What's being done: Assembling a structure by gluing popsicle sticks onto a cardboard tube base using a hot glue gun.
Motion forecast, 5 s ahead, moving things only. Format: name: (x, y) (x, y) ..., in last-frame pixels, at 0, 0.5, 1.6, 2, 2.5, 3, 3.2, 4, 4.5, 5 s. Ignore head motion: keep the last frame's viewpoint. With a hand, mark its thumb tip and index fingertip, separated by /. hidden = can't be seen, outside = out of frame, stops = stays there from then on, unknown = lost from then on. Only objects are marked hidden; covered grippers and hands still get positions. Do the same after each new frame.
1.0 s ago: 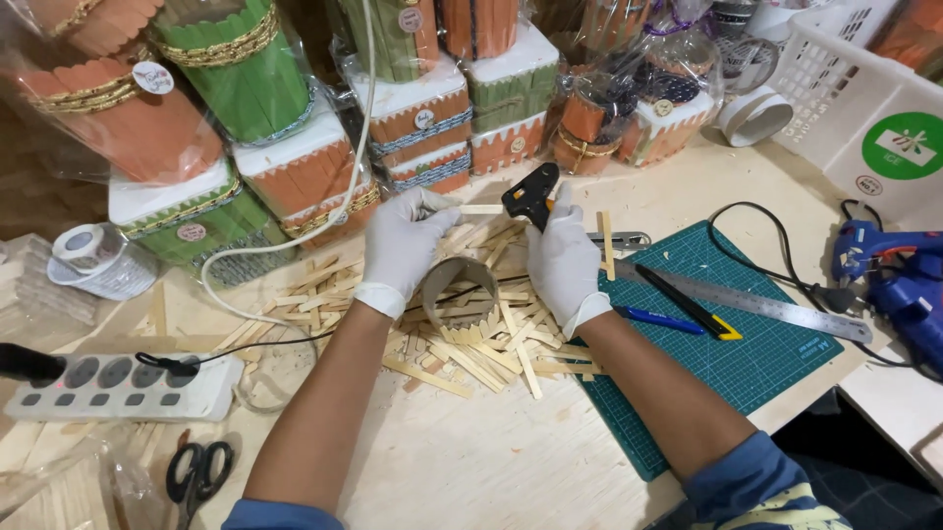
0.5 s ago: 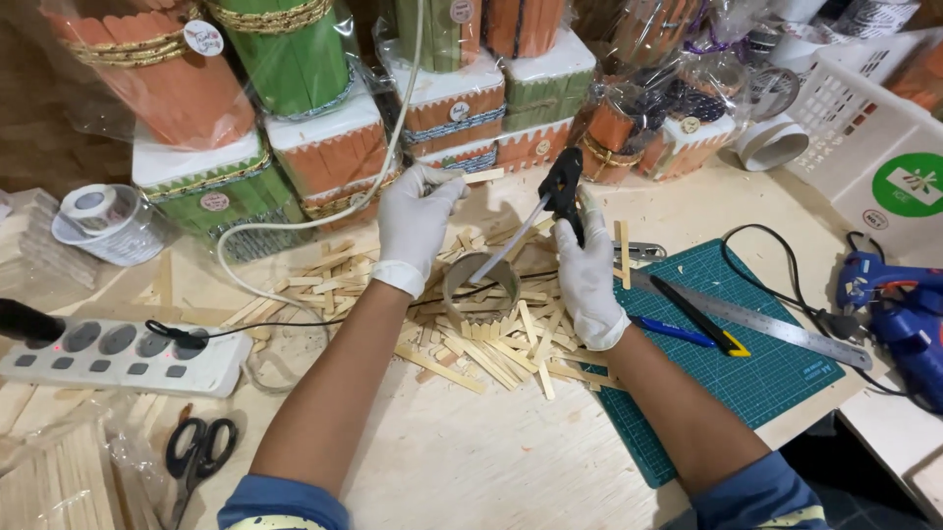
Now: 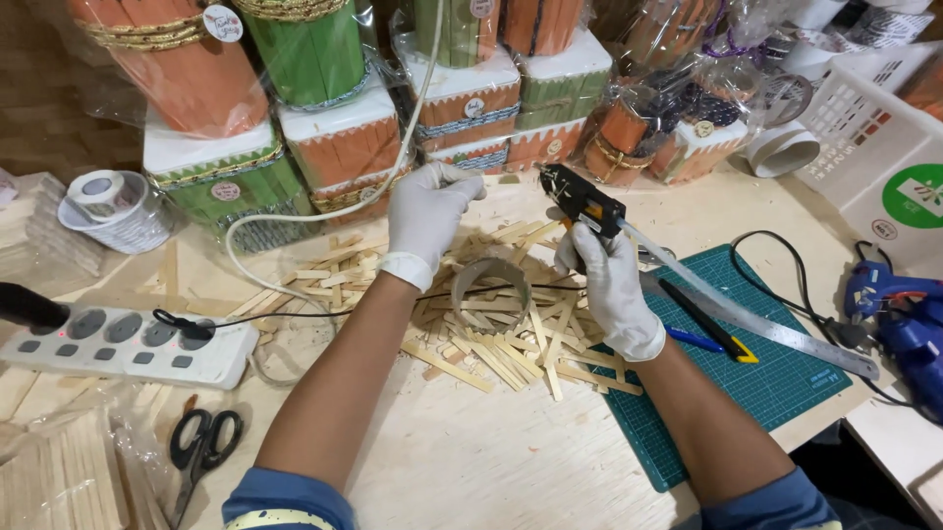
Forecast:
black hot glue gun: (584, 200) (569, 209) (569, 210) (570, 212) (568, 214) (554, 224) (548, 229) (535, 234) (534, 233) (600, 188)
wooden popsicle stick: (488, 181) (492, 186) (496, 187) (495, 187) (496, 188) (495, 187) (495, 187) (489, 184) (483, 181) (469, 143)
left hand: (487, 181)/(479, 181) (498, 185)/(488, 182) (502, 189)/(496, 190) (500, 190)/(495, 194) (499, 188)/(495, 192) (497, 186)/(493, 191) (495, 186)/(493, 192) (482, 186)/(480, 187) (473, 181)/(470, 182) (454, 152)/(452, 154)
right hand: (573, 217)/(554, 229) (569, 226)/(540, 237) (566, 229)/(544, 245) (564, 230)/(547, 249) (557, 234)/(545, 250) (545, 242)/(558, 231) (539, 249)/(548, 234) (545, 249)/(545, 227) (545, 252)/(545, 227) (586, 204)/(574, 217)

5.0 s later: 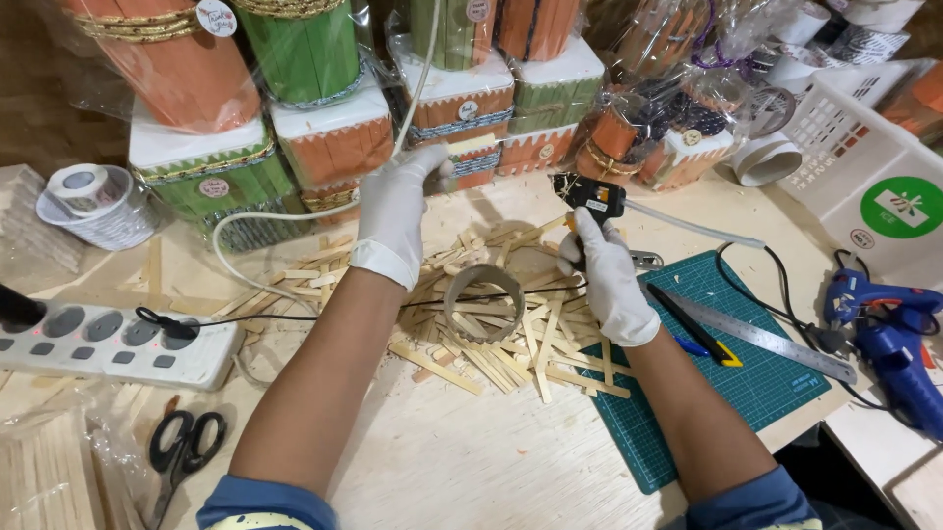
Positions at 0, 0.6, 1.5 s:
black hot glue gun: (591, 194) (560, 206) (563, 214)
wooden popsicle stick: (463, 147) (457, 114) (536, 194)
left hand: (448, 156)/(446, 158) (440, 130)/(434, 121) (536, 190)/(530, 182)
right hand: (577, 210)/(565, 223) (554, 225)/(553, 223) (561, 228)/(559, 213)

